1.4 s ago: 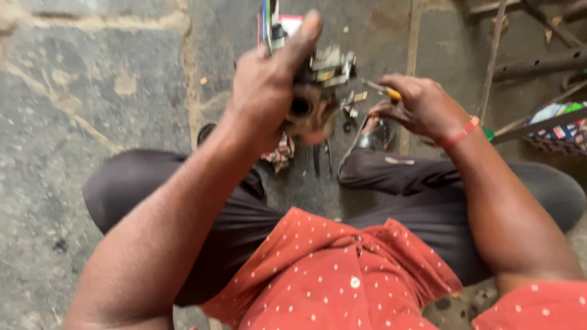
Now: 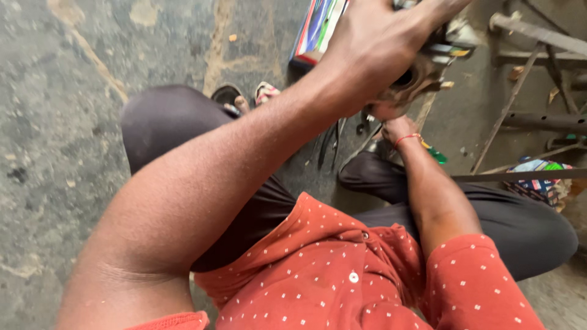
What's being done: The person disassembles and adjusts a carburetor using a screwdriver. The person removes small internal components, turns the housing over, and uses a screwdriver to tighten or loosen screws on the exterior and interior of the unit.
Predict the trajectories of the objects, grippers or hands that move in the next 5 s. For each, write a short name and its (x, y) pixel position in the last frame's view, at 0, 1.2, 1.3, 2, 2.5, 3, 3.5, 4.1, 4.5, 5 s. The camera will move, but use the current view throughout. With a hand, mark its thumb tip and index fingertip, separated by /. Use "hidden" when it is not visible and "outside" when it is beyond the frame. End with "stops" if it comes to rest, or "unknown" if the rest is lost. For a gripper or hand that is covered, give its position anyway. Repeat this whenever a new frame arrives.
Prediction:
metal carburetor body: hidden (405, 101) (404, 111) (402, 129) (395, 131) (365, 160) (414, 98) (375, 100) (372, 105) (375, 91)
yellow screwdriver with green handle: (427, 148) (434, 171) stops
metal bracket with linkage rod: hidden (470, 65) (477, 60) hidden hidden (386, 69) stops
right hand: (385, 125)/(385, 118) (458, 86)/(481, 54) (473, 79)/(496, 47) (394, 106)/(397, 106) (444, 59)/(435, 66) (421, 109)/(411, 139) (475, 78)/(445, 111) (420, 130)/(395, 148) (408, 141)/(390, 152) (393, 138)/(401, 104)

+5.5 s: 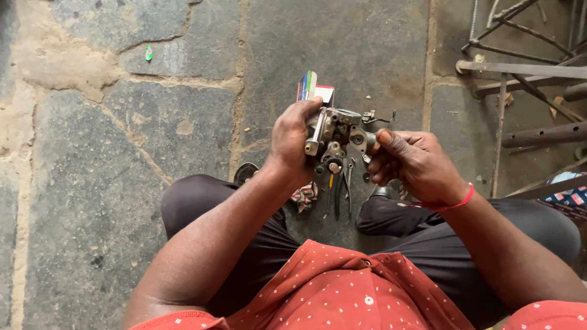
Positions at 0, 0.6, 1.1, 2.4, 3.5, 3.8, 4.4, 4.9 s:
metal carburetor body: (335, 139) (337, 133) (340, 140) (337, 143) (327, 140) (325, 127) (355, 120) (344, 105)
coil spring with cap: hidden hidden hidden (385, 158) (379, 157) (388, 130) (365, 165) (358, 135)
left hand: (314, 97)/(324, 103) (313, 95)/(341, 112) (325, 113)/(328, 102) (326, 121)/(332, 100) (313, 115)/(319, 101) (304, 101)/(310, 90) (342, 93)/(349, 76) (321, 71)/(336, 55)
right hand: (388, 135)/(373, 153) (383, 152)/(384, 132) (383, 155)/(378, 143) (393, 147)/(365, 165) (375, 163)/(373, 152) (398, 134)/(395, 130) (356, 156)/(362, 158) (393, 111)/(382, 103)

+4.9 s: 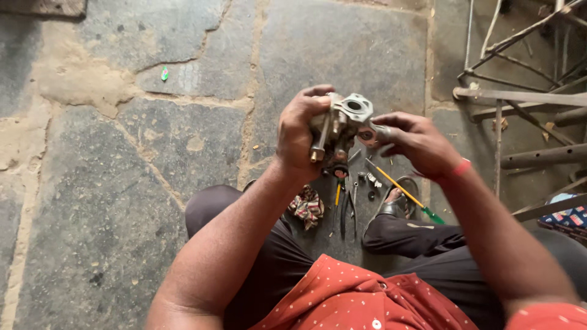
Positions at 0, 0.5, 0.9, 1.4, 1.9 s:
metal carburetor body: (341, 128) (354, 151) (360, 164) (354, 172) (365, 162)
left hand: (321, 99)/(333, 85) (335, 128)/(347, 109) (335, 144)/(359, 120) (335, 142)/(359, 129) (334, 127)/(377, 147)
right hand: (386, 134)/(375, 126) (378, 163)/(369, 148) (383, 176)/(378, 156) (388, 182)/(387, 161) (413, 155)/(404, 149)

